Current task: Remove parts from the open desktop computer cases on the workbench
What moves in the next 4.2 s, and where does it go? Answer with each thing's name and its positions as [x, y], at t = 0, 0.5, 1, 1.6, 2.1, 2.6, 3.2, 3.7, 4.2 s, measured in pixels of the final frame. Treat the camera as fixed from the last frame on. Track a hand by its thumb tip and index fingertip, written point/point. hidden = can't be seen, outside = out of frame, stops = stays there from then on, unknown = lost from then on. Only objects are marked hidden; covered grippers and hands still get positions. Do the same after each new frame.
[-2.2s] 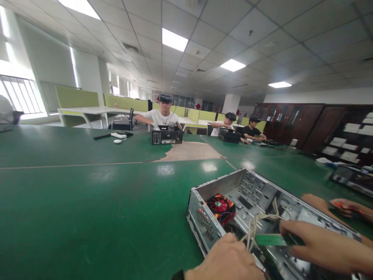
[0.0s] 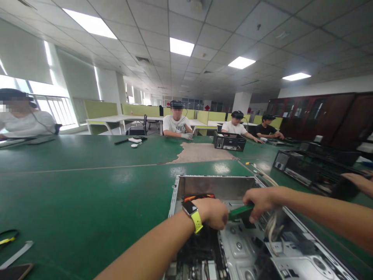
open computer case with red-and-black fan card: [239, 237] [239, 237] [239, 237] [239, 237] [239, 237] [212, 198] [186, 164] stops
green RAM stick: [240, 211] [234, 229] hidden hidden hidden hidden hidden hidden [220, 224]
left hand: [221, 226]/[223, 227] [218, 205]/[215, 207] [210, 205]/[211, 199] [210, 217]/[210, 207] unknown
right hand: [254, 222]/[253, 214] [231, 211]/[232, 210] [214, 212]/[214, 210] [216, 212]/[217, 213] unknown

